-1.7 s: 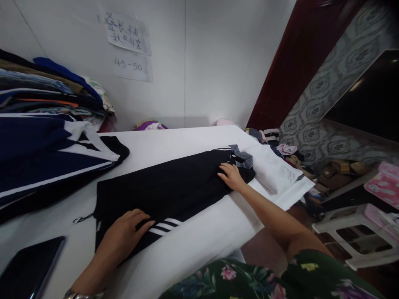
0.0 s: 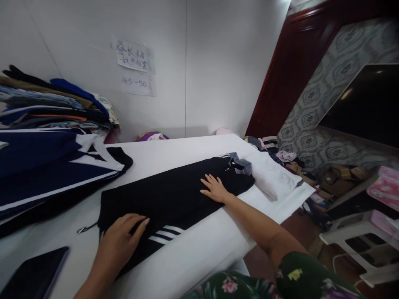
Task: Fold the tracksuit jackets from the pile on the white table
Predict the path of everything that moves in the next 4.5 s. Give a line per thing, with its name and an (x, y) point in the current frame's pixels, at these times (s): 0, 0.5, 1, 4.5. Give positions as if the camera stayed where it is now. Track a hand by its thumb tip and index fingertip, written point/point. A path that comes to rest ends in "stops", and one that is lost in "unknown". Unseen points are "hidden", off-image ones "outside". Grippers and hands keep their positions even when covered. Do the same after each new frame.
black tracksuit jacket with white stripes: (178, 197) (185, 199) (198, 192) (188, 197)
left hand: (145, 221)/(145, 221) (120, 216)/(97, 216) (117, 210)/(96, 219) (158, 195)/(156, 193)
right hand: (200, 191)/(201, 180) (196, 195)/(196, 184) (197, 196)/(196, 186) (211, 168)/(203, 177)

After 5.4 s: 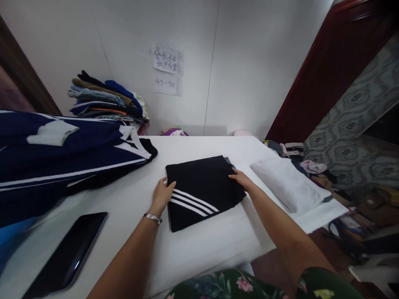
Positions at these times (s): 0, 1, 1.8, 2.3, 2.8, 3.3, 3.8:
left hand: (174, 181)/(167, 177) (176, 184)/(170, 179) (187, 172)/(182, 167) (185, 174)/(178, 169) (183, 172)/(178, 169) (191, 217)/(192, 202) (188, 218)/(195, 208)
right hand: (229, 176)/(227, 167) (211, 171)/(215, 164) (195, 174)/(196, 167) (207, 170)/(206, 165) (232, 178)/(228, 173) (248, 199)/(235, 187) (246, 194)/(233, 183)

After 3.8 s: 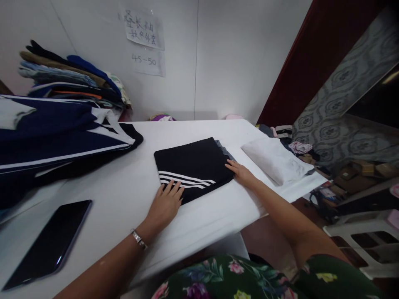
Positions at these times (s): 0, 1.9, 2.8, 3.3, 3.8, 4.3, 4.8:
black tracksuit jacket with white stripes: (191, 168) (191, 169) (187, 166) (187, 167) (193, 164) (213, 137) (247, 129)
left hand: (179, 199)/(186, 190) (186, 201)/(183, 188) (180, 199)/(184, 188) (166, 179)/(162, 172) (171, 162)/(169, 162) (195, 135)/(194, 132) (232, 127)/(227, 129)
right hand: (237, 174)/(224, 165) (238, 168)/(237, 167) (217, 166)/(211, 167) (227, 158)/(221, 159) (224, 154)/(224, 152) (238, 127)/(238, 125) (265, 128)/(266, 128)

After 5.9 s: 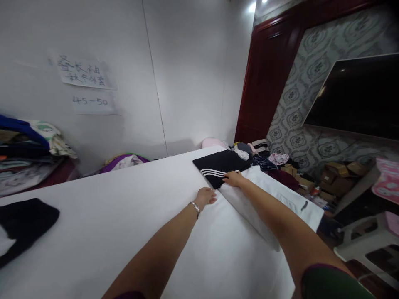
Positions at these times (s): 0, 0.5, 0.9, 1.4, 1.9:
left hand: (216, 190)/(214, 192) (181, 252)/(180, 247) outside unknown
right hand: (223, 176)/(223, 174) (231, 216)/(226, 207) (207, 277)/(199, 263) outside outside

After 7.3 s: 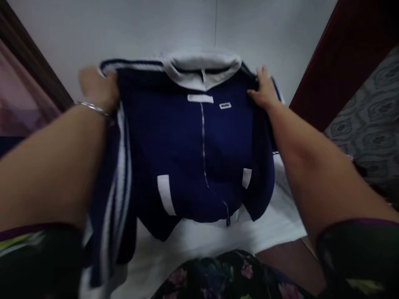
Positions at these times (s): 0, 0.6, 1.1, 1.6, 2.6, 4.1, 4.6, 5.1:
navy zip jacket with white trim: (199, 145) (202, 183) (204, 184) (206, 192) (201, 192) (204, 195) (197, 195) (199, 195)
left hand: (125, 77)/(110, 76) (155, 205)/(152, 210) (167, 235)/(164, 221) (143, 239)/(143, 237) (36, 148)/(66, 147) (148, 220)/(137, 210) unknown
right hand: (248, 91)/(260, 73) (262, 191)/(259, 186) (257, 193)/(257, 181) (276, 200)/(272, 192) (211, 226)/(204, 212) (266, 198)/(265, 193) (274, 205)/(273, 198) (284, 162)/(280, 162)

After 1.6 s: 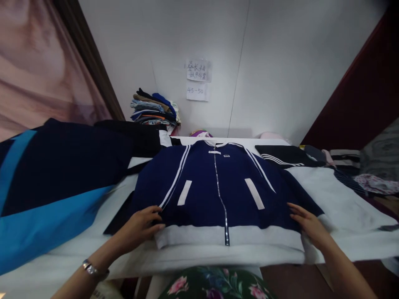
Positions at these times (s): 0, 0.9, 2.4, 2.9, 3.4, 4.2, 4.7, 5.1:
navy zip jacket with white trim: (218, 191) (214, 189) (215, 193) (209, 193) (213, 191) (210, 196) (207, 191) (200, 192)
left hand: (161, 220)/(161, 219) (101, 134)/(117, 136) (165, 206)/(157, 196) unknown
right hand: (291, 212)/(287, 203) (220, 224)/(215, 209) (280, 209)/(279, 203) (288, 217)/(288, 211) (303, 172)/(299, 172) (274, 221)/(276, 209) (230, 206)/(228, 189) (208, 212)/(203, 205)

